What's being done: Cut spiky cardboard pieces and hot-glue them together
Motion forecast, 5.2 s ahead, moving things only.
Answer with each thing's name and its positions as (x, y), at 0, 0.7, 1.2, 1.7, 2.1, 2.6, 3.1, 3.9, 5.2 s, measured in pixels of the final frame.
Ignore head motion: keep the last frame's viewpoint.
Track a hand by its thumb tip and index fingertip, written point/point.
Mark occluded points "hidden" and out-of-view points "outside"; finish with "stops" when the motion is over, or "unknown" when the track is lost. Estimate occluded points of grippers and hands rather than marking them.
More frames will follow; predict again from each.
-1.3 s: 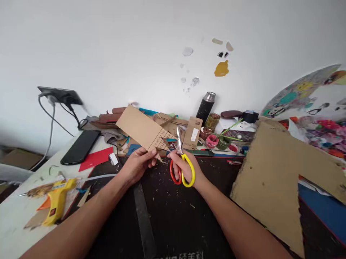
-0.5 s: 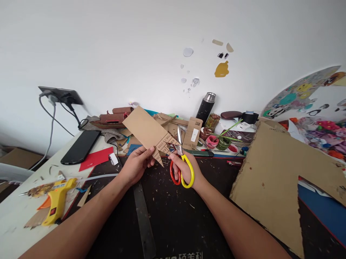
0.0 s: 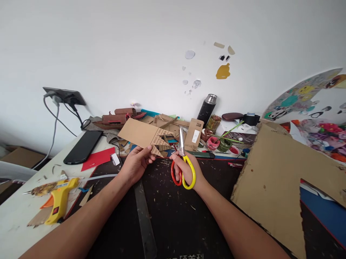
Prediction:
left hand: (155, 146)/(152, 148) (160, 150)/(159, 155) (158, 149)/(157, 152) (158, 150)/(157, 153) (159, 151)/(157, 153) (157, 149)/(155, 152) (160, 151)/(157, 155) (158, 149)/(156, 153) (153, 148)/(152, 149)
right hand: (172, 153)/(172, 159) (167, 157)/(170, 162) (168, 157)/(171, 163) (169, 154)/(170, 161) (168, 156)/(170, 162) (169, 155)/(170, 160) (167, 158)/(169, 162) (167, 160)/(170, 158) (175, 152)/(175, 157)

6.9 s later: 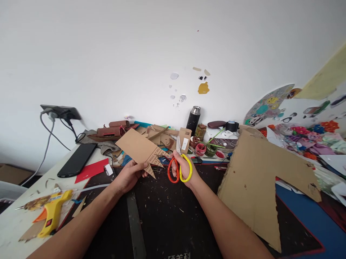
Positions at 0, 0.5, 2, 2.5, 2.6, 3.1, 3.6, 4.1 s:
spiky cardboard piece: (141, 148) (141, 147) (144, 144) (143, 144) (141, 144) (156, 151) (155, 155) (155, 159)
left hand: (150, 164)/(150, 163) (151, 163)/(151, 161) (147, 158)/(147, 155) (145, 157)/(144, 155) (144, 156)/(142, 155) (152, 166)/(154, 160) (147, 157)/(149, 158) (149, 159)/(146, 163)
right hand: (173, 149)/(170, 158) (169, 154)/(172, 164) (164, 157)/(167, 162) (163, 159)/(166, 163) (163, 159)/(166, 163) (168, 152)/(171, 162) (162, 159)/(167, 162) (163, 158)/(167, 162)

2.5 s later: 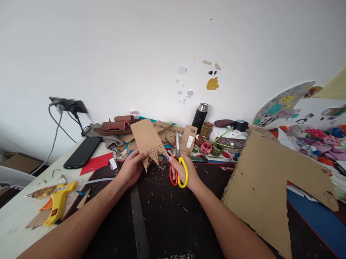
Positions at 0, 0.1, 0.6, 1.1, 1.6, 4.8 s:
spiky cardboard piece: (148, 140) (146, 140) (160, 147) (159, 152) (160, 156) (162, 156)
left hand: (150, 153)/(148, 151) (149, 152)/(147, 150) (157, 162)/(159, 157) (151, 153)/(154, 154) (154, 155)/(150, 159) unknown
right hand: (167, 156)/(171, 160) (168, 156)/(171, 161) (174, 149)/(175, 160) (167, 156)/(171, 159) (168, 155)/(171, 160) (171, 154)/(174, 160)

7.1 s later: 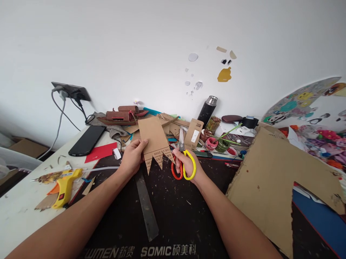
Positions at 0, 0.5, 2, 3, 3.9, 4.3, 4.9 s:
metal ruler: (146, 204) (146, 204) (146, 204) (146, 204) (146, 204) (137, 206) (137, 209)
right hand: (173, 148)/(174, 154) (168, 154)/(172, 157) (168, 155)/(172, 159) (171, 151)/(175, 156) (172, 149)/(173, 155) (171, 150)/(175, 163) (168, 152)/(173, 164)

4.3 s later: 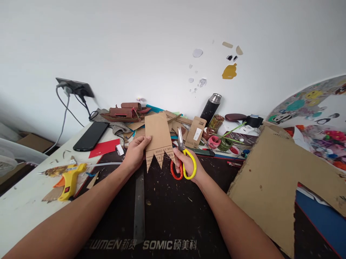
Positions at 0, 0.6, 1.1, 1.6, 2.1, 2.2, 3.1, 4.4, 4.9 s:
spiky cardboard piece: (158, 137) (158, 137) (159, 138) (160, 140) (169, 139) (174, 138) (183, 138) (180, 138) (176, 133)
red and yellow handled scissors: (182, 153) (181, 154) (181, 154) (183, 153) (186, 152) (189, 151) (197, 148) (193, 151) (189, 154)
metal ruler: (140, 201) (139, 204) (139, 204) (139, 204) (139, 204) (139, 204) (139, 204) (135, 210) (135, 205)
left hand: (153, 137)/(151, 143) (152, 136)/(151, 141) (154, 137)/(153, 143) (155, 138)/(153, 145) (160, 141)/(157, 153) (161, 143)/(158, 155) (161, 145)/(157, 154) (176, 165)/(177, 154) (166, 146)/(166, 156)
right hand: (173, 147)/(177, 160) (171, 149)/(175, 161) (171, 148)/(176, 162) (175, 146)/(175, 156) (176, 146)/(181, 155) (178, 143)/(183, 153) (191, 136)/(192, 148) (188, 139)/(191, 151) (184, 141)/(183, 152)

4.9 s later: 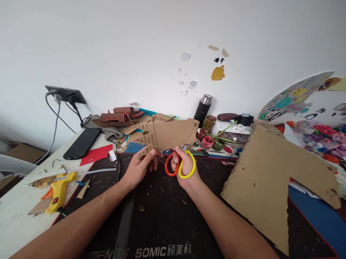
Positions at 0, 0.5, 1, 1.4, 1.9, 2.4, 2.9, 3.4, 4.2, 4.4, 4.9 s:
spiky cardboard piece: (168, 135) (149, 145) (146, 150) (155, 141) (139, 133) (129, 129) (131, 128) (131, 129) (128, 128) stops
red and yellow handled scissors: (182, 156) (180, 153) (170, 161) (177, 155) (171, 158) (164, 163) (165, 165) (168, 162) (166, 163) (166, 164) (163, 168)
left hand: (156, 150)/(158, 159) (130, 135)/(132, 136) (129, 133)/(134, 138) (154, 145)/(154, 148) (139, 135)/(140, 140) (131, 131)/(131, 137) (132, 133)/(131, 137) (126, 131)/(129, 132) (122, 130)/(126, 133) stops
right hand: (175, 144)/(176, 154) (174, 144)/(174, 154) (158, 157)/(163, 165) (166, 149)/(169, 157) (166, 149)/(159, 157) (164, 160)/(152, 161) (158, 158)/(152, 165) (161, 155)/(155, 161) (157, 158)/(155, 165) (156, 160)/(154, 166) (150, 164)/(154, 172)

